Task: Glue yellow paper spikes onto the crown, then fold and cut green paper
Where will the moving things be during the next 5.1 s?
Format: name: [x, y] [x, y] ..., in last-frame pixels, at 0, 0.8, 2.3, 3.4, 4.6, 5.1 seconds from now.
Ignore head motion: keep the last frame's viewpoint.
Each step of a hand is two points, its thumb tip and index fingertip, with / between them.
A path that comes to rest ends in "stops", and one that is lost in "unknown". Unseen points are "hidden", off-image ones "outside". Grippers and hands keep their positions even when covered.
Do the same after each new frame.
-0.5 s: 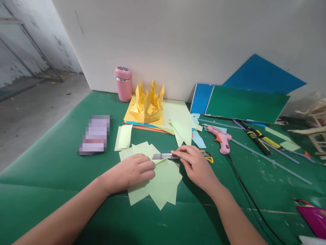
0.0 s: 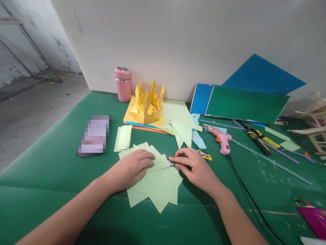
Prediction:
yellow and black utility knife: [181, 161] [187, 165] [182, 172] [178, 174] [176, 178] [176, 178]
left hand: [148, 165]/[155, 169] [148, 164]/[157, 166] [137, 163]/[159, 166] [138, 163]/[159, 166] [147, 170]/[159, 159] [145, 169]/[158, 160]
right hand: [176, 163]/[167, 160] [179, 165]/[168, 163] [170, 171]/[161, 171] [172, 172]/[161, 171] [169, 175]/[163, 177] [161, 172]/[162, 170]

